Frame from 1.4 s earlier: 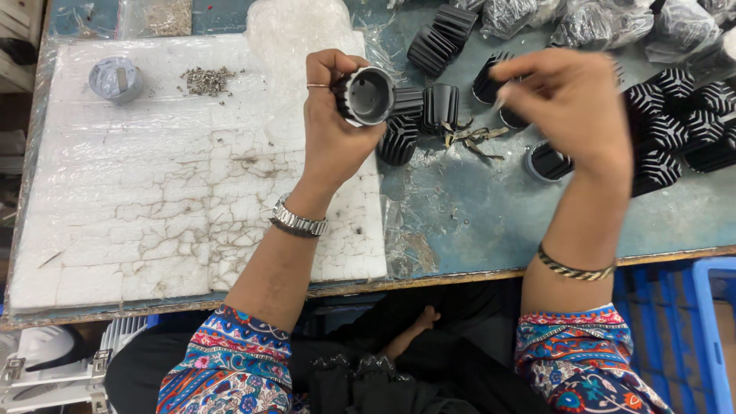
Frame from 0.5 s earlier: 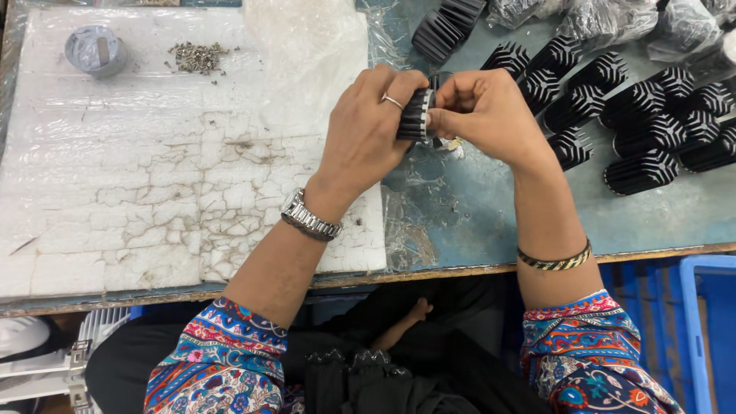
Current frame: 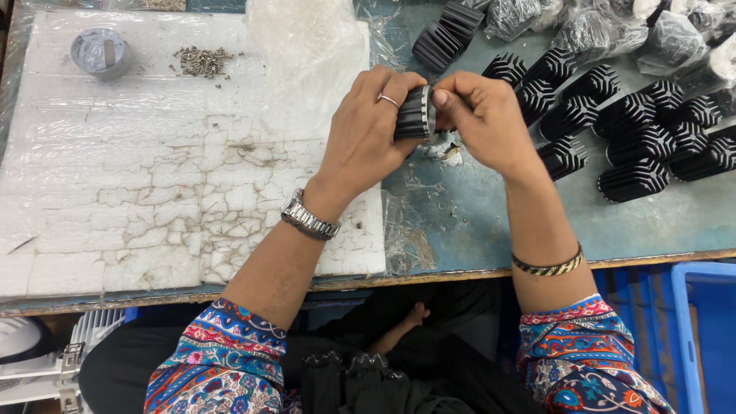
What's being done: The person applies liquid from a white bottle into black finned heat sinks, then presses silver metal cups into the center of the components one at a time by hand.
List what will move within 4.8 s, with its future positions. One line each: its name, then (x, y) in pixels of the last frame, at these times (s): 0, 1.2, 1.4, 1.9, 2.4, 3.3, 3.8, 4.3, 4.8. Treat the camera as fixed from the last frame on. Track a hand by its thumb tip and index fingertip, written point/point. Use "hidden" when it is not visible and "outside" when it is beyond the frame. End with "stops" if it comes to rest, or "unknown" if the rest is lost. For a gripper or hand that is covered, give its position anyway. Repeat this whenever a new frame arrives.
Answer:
black finned heat sink: (414, 113) (414, 108) (411, 108) (387, 83) hidden hidden hidden hidden hidden
black finned heat sink: (449, 101) (449, 101) (449, 101) (449, 101) (449, 101) (449, 101) (449, 101) (453, 90) (604, 41)
left hand: (422, 139)/(419, 82) (421, 128)/(416, 72) (436, 121)/(411, 72) (401, 89)/(377, 34) unknown
right hand: (436, 93)/(434, 102) (462, 116)/(454, 99) (448, 132)/(440, 106) (441, 127)/(440, 101) (445, 94)/(449, 71) (535, 35)/(538, 10) (638, 16)/(677, 3) (452, 93)/(482, 47) (681, 19)/outside

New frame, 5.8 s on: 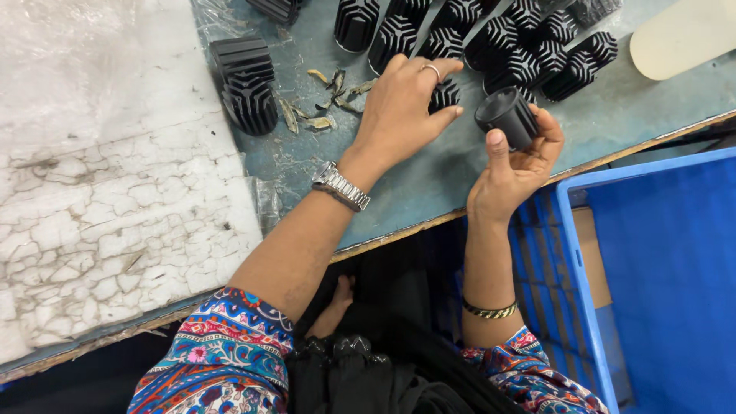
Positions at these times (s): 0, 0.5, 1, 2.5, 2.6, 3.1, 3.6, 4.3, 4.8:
black finned heat sink: (507, 118) (510, 119) (507, 116) (503, 126) (492, 116) (442, 107) stops
black finned heat sink: (443, 97) (437, 87) (437, 85) (440, 85) (432, 64) (427, 66) (413, 49) (367, 21) (325, 80)
left hand: (458, 111)/(457, 63) (454, 76)/(439, 45) (436, 60)/(430, 52) (439, 70)/(431, 46) (416, 48)/(416, 35) (393, 46)/(416, 50) (379, 32)/(406, 35) (326, 0)/outside (303, 38)/(305, 40)
right hand: (490, 130)/(538, 113) (494, 130)/(536, 116) (492, 126)/(534, 112) (482, 132)/(529, 108) (473, 120)/(530, 92) (425, 115)/(452, 83) (433, 113)/(455, 92) (372, 107)/(374, 105) (359, 105)/(353, 94)

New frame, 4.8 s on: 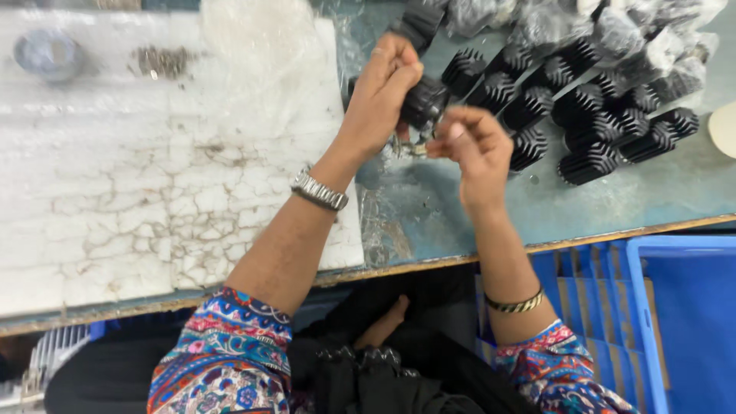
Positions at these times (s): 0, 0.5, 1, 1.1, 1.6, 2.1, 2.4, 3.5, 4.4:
left hand: (411, 65)/(412, 67) (436, 108)/(429, 62) (427, 123)/(432, 76) (427, 119)/(431, 77) (432, 131)/(433, 75) (430, 120)/(425, 76) (438, 117)/(420, 80) (429, 118)/(426, 86) (429, 132)/(434, 79)
right hand: (450, 130)/(446, 119) (438, 82)/(442, 60) (439, 94)/(436, 86) (440, 92)/(437, 82) (448, 90)/(446, 83) (437, 85)/(428, 78) (442, 86)/(437, 74) (430, 94)/(439, 84) (446, 86)/(442, 86)

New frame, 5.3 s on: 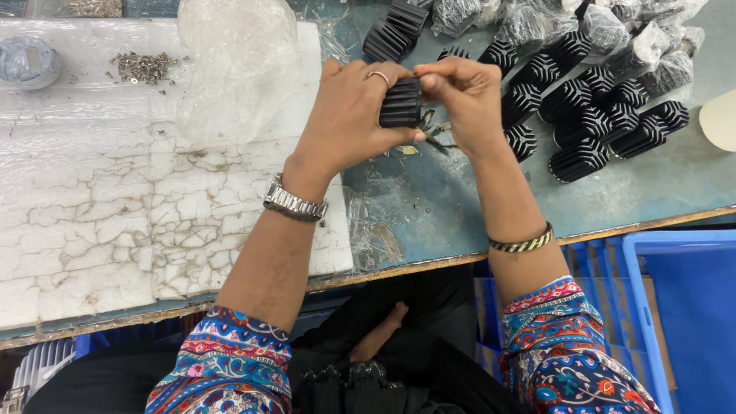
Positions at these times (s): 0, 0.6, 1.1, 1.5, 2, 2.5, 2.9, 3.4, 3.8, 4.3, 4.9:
black finned heat sink: (400, 102) (383, 88) (383, 87) (398, 100) (401, 102) (396, 102) (387, 92) (392, 97) (392, 98) (385, 96) (388, 93)
left hand: (421, 140)/(407, 80) (390, 100)/(381, 61) (392, 108)/(385, 55) (396, 122)/(403, 70) (394, 121)/(403, 68) (407, 128)/(415, 77) (400, 123)/(404, 68) (406, 126)/(390, 70) (403, 129)/(394, 73) (398, 119)/(386, 72) (400, 118)/(394, 55)
right hand: (424, 78)/(420, 69) (433, 65)/(425, 67) (405, 92)/(400, 94) (408, 92)/(406, 84) (416, 93)/(405, 78) (421, 95)/(415, 90) (424, 85)/(408, 78) (415, 76)/(409, 77) (424, 72)/(412, 78) (422, 69)/(414, 65) (408, 81)/(402, 87)

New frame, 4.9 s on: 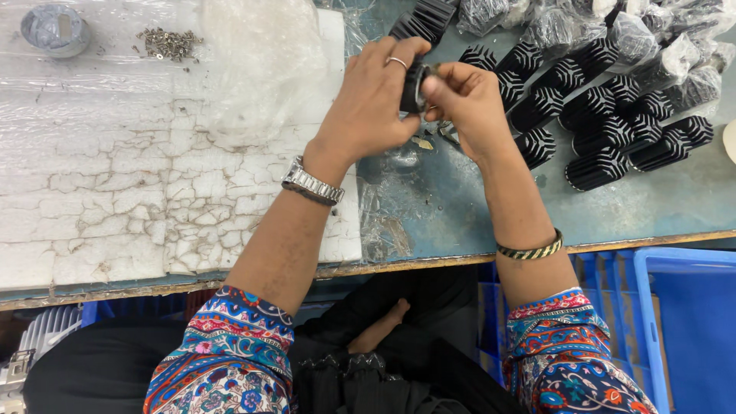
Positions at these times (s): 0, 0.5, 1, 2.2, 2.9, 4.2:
black finned heat sink: (413, 87) (418, 98) (413, 93) (409, 68) (417, 84) (411, 85)
left hand: (422, 113)/(423, 49) (413, 111)/(427, 64) (414, 109)/(432, 64) (405, 83)/(417, 29) (420, 97)/(429, 56) (415, 109)/(422, 59)
right hand: (433, 77)/(426, 83) (424, 95)/(420, 80) (441, 86)/(434, 77) (435, 89)/(434, 86) (423, 84)/(425, 71) (434, 75)/(454, 52)

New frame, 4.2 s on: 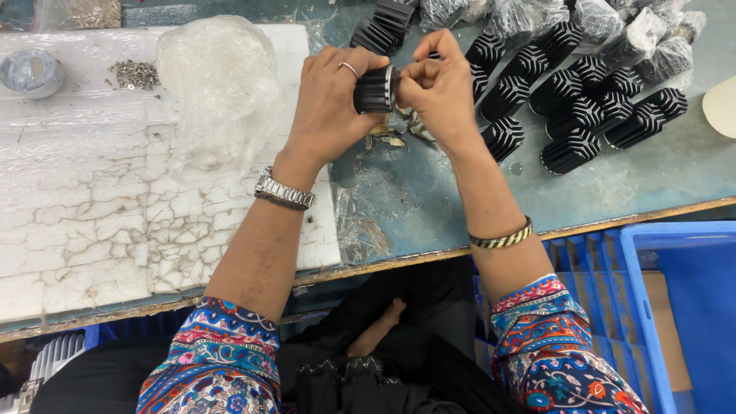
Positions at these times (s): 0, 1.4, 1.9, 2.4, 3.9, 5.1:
black finned heat sink: (375, 90) (375, 72) (372, 73) (374, 75) (361, 72) (375, 78)
left hand: (382, 113)/(382, 64) (375, 88)/(375, 31) (373, 89)/(374, 41) (372, 87)/(376, 42) (357, 100)/(363, 47) (376, 101)/(368, 50)
right hand: (400, 78)/(417, 54) (388, 85)/(387, 79) (396, 84)/(389, 74) (393, 83)/(386, 72) (395, 84)/(385, 66) (402, 90)/(392, 65)

